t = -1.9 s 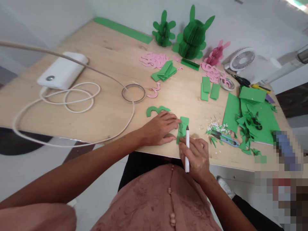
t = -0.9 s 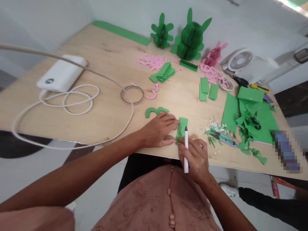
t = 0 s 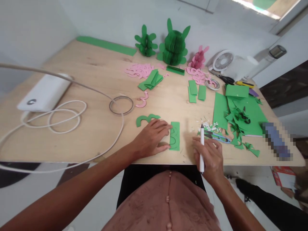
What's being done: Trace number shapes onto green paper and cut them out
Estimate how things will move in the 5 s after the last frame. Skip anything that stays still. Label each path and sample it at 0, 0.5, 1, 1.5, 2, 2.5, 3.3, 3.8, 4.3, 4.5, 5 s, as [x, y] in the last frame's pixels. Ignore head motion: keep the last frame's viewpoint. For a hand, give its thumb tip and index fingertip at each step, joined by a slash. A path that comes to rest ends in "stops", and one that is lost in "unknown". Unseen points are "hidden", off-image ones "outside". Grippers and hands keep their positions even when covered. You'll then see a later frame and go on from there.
white marker pen: [202, 149] [203, 137] [190, 130] [182, 136] [183, 136] [183, 136] [186, 133] stops
left hand: [169, 145]/[168, 139] [169, 145]/[173, 135] [169, 146]/[174, 134] [170, 146]/[174, 133] [169, 146]/[173, 133] [169, 146]/[173, 133] [169, 146]/[173, 133] [169, 146]/[173, 133] [169, 145]/[173, 130] [169, 146]/[172, 131] [169, 146]/[171, 133]
right hand: [198, 148]/[192, 141] [199, 137]/[195, 122] [181, 125]/[177, 120] [176, 131]/[171, 124] [176, 130]/[172, 124] [176, 130]/[172, 125] [177, 129]/[175, 121] stops

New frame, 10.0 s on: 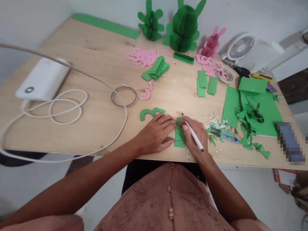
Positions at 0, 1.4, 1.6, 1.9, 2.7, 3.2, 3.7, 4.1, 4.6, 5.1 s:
white marker pen: [193, 132] [192, 132] [192, 133] [192, 132] [192, 132] [192, 133] [192, 133] [192, 133] [199, 132] [199, 129]
left hand: [173, 139]/[176, 132] [176, 143]/[176, 131] [176, 144]/[176, 132] [176, 144]/[177, 131] [176, 145]/[176, 132] [174, 140]/[175, 133] [175, 142]/[180, 128] stops

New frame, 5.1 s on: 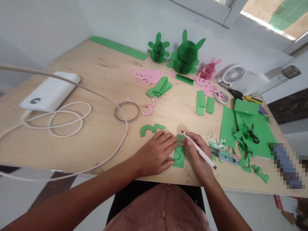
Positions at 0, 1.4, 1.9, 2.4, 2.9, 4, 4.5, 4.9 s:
white marker pen: [198, 150] [192, 152] stops

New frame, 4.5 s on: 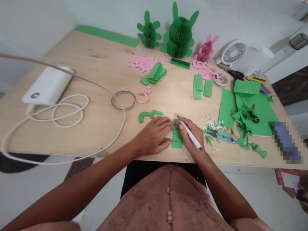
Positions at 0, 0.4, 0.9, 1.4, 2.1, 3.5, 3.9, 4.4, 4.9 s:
white marker pen: [190, 133] [189, 133] [189, 133] [190, 133] [189, 133] [189, 133] [189, 133] [191, 133] [197, 127]

